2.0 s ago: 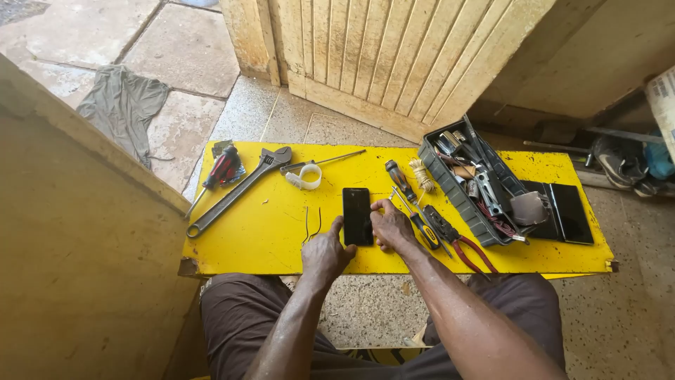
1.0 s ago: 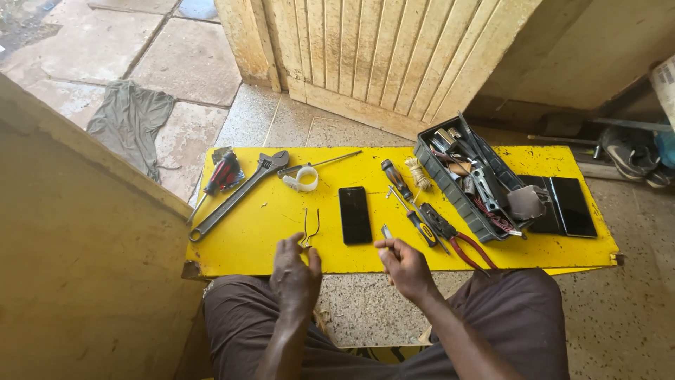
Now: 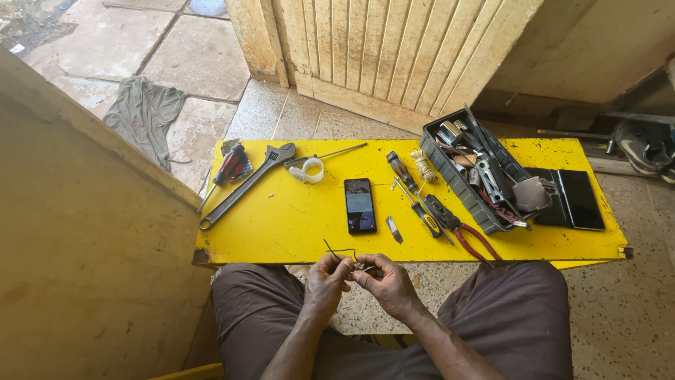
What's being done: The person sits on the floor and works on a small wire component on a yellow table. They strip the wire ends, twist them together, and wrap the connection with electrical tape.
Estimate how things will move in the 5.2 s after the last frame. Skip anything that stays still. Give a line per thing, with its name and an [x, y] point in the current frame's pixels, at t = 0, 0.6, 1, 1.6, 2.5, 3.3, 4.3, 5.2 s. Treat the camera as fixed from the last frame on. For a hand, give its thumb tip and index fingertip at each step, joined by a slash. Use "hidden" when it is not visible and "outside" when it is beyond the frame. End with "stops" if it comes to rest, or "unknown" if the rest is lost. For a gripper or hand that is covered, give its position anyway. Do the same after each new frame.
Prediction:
small metal component with two black wires: [355, 265] [360, 265] [363, 264] [383, 270] [388, 264] [367, 264] [355, 257] [324, 249]
left hand: [351, 260]/[352, 264] [344, 256]/[347, 251] [342, 257]/[346, 252] [373, 272]/[375, 269] [336, 267]/[350, 269] [367, 286]/[368, 282] [327, 292]/[324, 273] [319, 253]/[320, 242]
right hand: [354, 273]/[354, 260] [368, 267]/[359, 257] [374, 262]/[360, 258] [392, 260]/[373, 260] [399, 258]/[385, 253] [371, 255]/[360, 256] [348, 252]/[343, 243] [393, 225]/[403, 216]

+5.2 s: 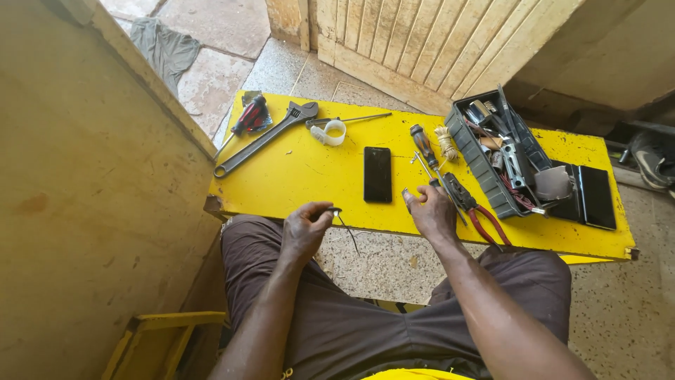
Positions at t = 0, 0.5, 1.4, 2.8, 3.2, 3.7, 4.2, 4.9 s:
small metal component with two black wires: [335, 213] [330, 204] [321, 188] stops
small silver utility blade: [407, 197] [408, 199] [326, 196] stops
left hand: [332, 215]/[333, 205] [326, 207]/[328, 198] [316, 180]/[320, 184] stops
right hand: [408, 198]/[418, 192] [407, 208]/[415, 198] [332, 196]/[327, 193] stops

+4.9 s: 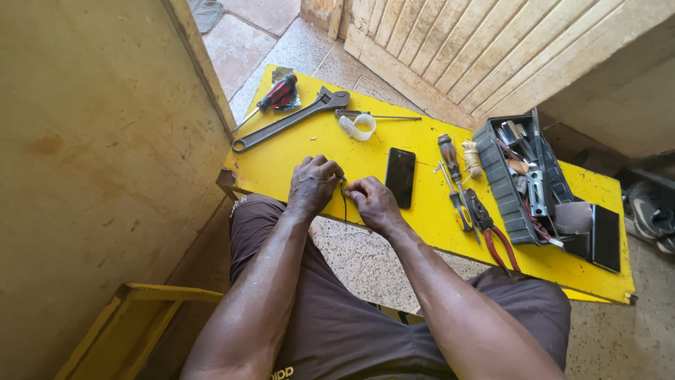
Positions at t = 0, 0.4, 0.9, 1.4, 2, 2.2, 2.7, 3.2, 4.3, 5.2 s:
small silver utility blade: [346, 191] [345, 189] [345, 189] [346, 191] [346, 196] [346, 196] [349, 191] [345, 188] [348, 203] [334, 216]
right hand: [350, 194]/[347, 190] [348, 189]/[344, 185] [350, 189]/[344, 188] [350, 192]/[344, 190] [350, 196]/[345, 192] [351, 198]/[345, 192] [354, 194]/[351, 189] [351, 188]/[345, 186] [350, 203]/[349, 198] [341, 219]/[336, 221]

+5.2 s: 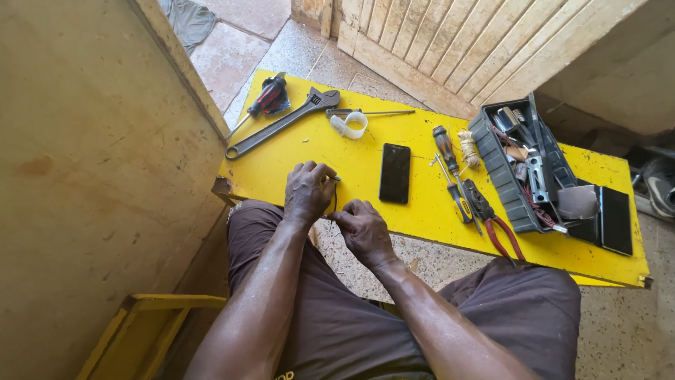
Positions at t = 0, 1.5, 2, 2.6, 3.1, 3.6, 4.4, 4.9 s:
small metal component with two black wires: [335, 180] [335, 181] [336, 182] [335, 182] [330, 183] [327, 190] stops
small silver utility blade: [330, 215] [337, 199] [339, 199] [338, 199] [337, 196] [334, 196] stops
left hand: [332, 183]/[332, 178] [330, 198]/[335, 173] [334, 199]/[335, 173] [335, 199]/[335, 174] [333, 198]/[333, 174] [321, 185]/[324, 180] stops
right hand: [336, 218]/[332, 221] [347, 202]/[344, 199] [346, 204]/[342, 199] [346, 201]/[340, 198] [345, 193]/[338, 190] [341, 193]/[337, 193] [337, 193]/[333, 193] [338, 197]/[333, 197]

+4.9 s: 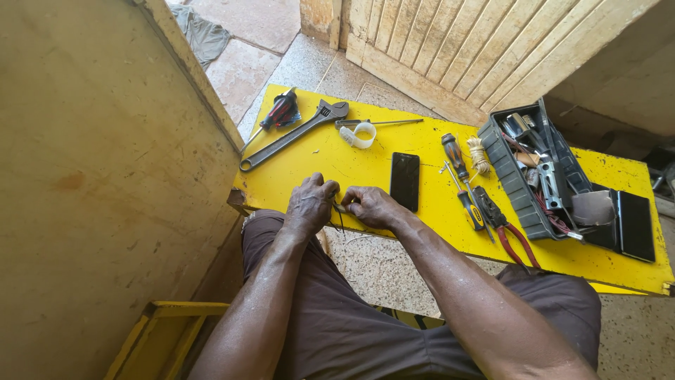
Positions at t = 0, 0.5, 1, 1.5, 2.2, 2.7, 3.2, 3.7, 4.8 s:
small metal component with two black wires: [335, 199] [334, 200] [334, 202] [334, 202] [324, 189] stops
small silver utility blade: [341, 208] [343, 212] [344, 213] [344, 217] [346, 233] [344, 205] stops
right hand: [348, 206]/[343, 207] [348, 211]/[344, 211] [348, 212]/[344, 212] [349, 216]/[344, 216] [352, 232]/[348, 232] [348, 203]/[345, 202] stops

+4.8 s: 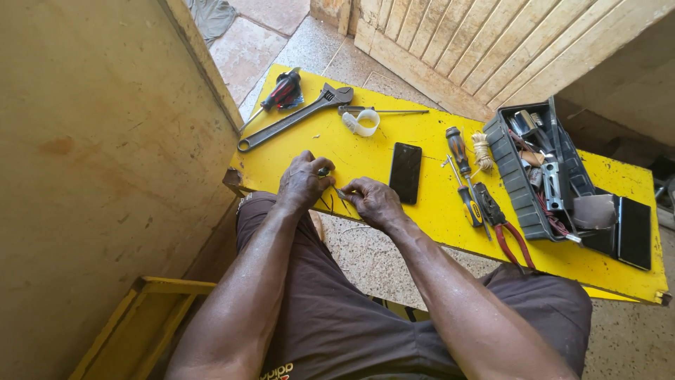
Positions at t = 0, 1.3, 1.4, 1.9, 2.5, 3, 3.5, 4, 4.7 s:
small metal component with two black wires: [324, 174] [322, 173] [323, 182] [324, 192] [327, 197] [329, 200] stops
small silver utility blade: [343, 194] [344, 201] [344, 199] [340, 198] [339, 202] [338, 209] [335, 201] [336, 204] [342, 222]
left hand: [333, 180]/[331, 169] [330, 183]/[329, 158] [332, 184]/[330, 156] [332, 192]/[326, 186] [334, 194]/[326, 191] stops
right hand: [345, 195]/[342, 193] [347, 202]/[344, 198] [347, 201]/[344, 197] [345, 199]/[342, 197] [344, 203]/[338, 200] [344, 209]/[335, 207] [339, 201]/[334, 198] [340, 204]/[336, 202] [347, 221]/[342, 219]

